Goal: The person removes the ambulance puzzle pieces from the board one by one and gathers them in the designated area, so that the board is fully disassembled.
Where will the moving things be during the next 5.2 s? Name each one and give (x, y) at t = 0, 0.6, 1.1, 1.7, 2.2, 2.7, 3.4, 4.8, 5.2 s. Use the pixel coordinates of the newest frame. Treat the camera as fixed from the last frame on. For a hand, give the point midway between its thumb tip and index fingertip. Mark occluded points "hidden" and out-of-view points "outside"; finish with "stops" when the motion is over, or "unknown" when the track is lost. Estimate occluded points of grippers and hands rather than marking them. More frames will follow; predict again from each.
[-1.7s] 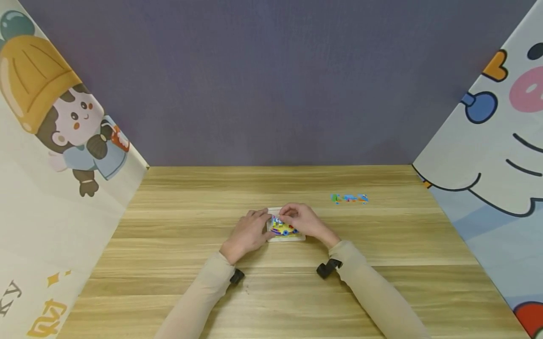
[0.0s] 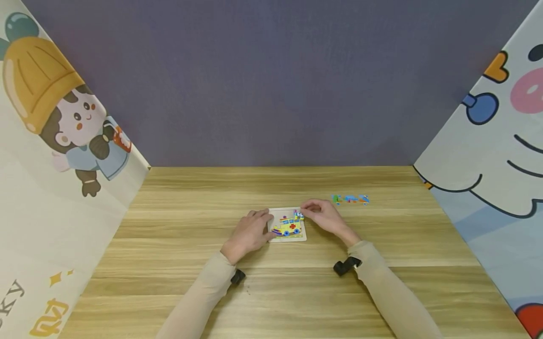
blue and white ambulance windshield puzzle piece: (298, 216) (309, 213) (321, 211) (337, 210) stops
right hand: (303, 212) (315, 209) (327, 206) (342, 205) (344, 206) (343, 210) (328, 214) (291, 223) (285, 223)

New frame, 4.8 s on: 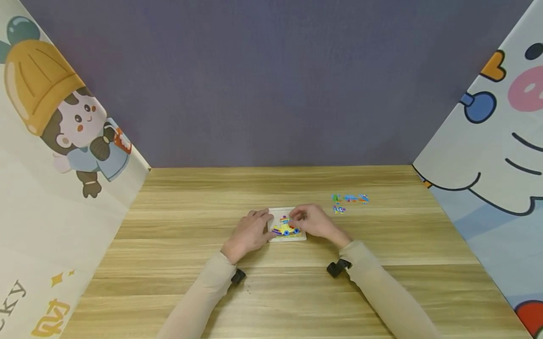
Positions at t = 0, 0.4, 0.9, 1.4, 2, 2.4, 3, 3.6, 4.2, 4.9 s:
yellow puzzle piece with red siren: (285, 223) (285, 222) (286, 221) (288, 220) (297, 220) (304, 220) (318, 217) (331, 215) (347, 211) (352, 210)
right hand: (291, 223) (285, 223) (285, 222) (290, 217) (300, 217) (307, 215) (321, 213) (337, 210) (354, 206) (360, 207)

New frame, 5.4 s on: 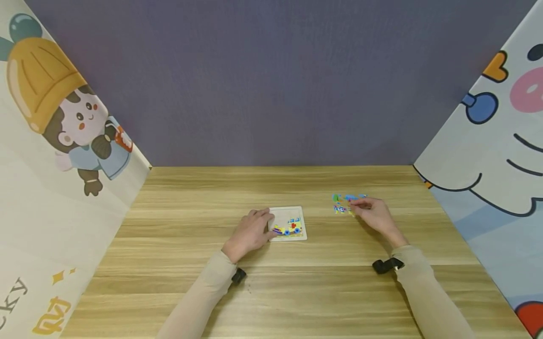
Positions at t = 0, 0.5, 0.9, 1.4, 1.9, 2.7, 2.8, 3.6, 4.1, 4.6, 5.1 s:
puzzle piece with red cross and blue windows: (295, 222) (295, 222) (295, 222) (295, 222) (295, 222) (296, 222) (296, 222) (303, 219) (310, 219) (320, 217) (334, 215)
right hand: (355, 206) (342, 209) (331, 213) (314, 219) (298, 222) (299, 223) (300, 222) (307, 213) (315, 213) (326, 211) (342, 209)

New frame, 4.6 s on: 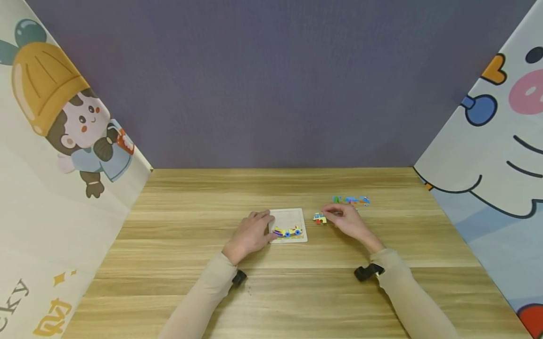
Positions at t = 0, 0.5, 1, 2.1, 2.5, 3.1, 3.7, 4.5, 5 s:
puzzle piece with red cross and blue windows: (320, 218) (334, 217) (359, 209) (365, 212) stops
right hand: (326, 213) (343, 211) (367, 203) (375, 205) (368, 205) (350, 209) (335, 214) (301, 220) (281, 232)

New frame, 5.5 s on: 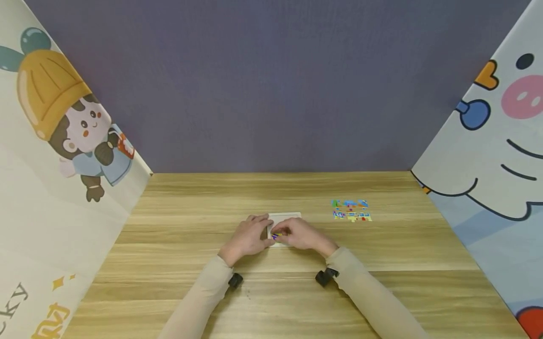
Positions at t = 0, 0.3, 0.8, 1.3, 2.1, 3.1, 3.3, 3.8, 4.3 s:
yellow corner puzzle piece with blue and red stripes: (276, 237) (276, 236) (276, 235) (276, 234) (278, 234) (303, 224) (307, 224) (315, 225) (327, 226)
right hand: (275, 237) (276, 237) (277, 235) (277, 235) (283, 234) (306, 219) (311, 219) (319, 220) (330, 220)

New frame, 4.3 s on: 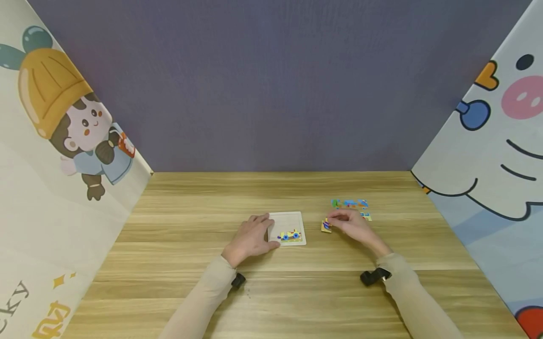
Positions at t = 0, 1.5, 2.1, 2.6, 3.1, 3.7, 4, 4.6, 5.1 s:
yellow corner puzzle piece with blue and red stripes: (327, 226) hidden hidden hidden (343, 227) stops
right hand: (330, 220) (332, 223) (320, 226) (313, 229) (301, 231) (285, 236) (284, 239) (288, 233) (295, 228)

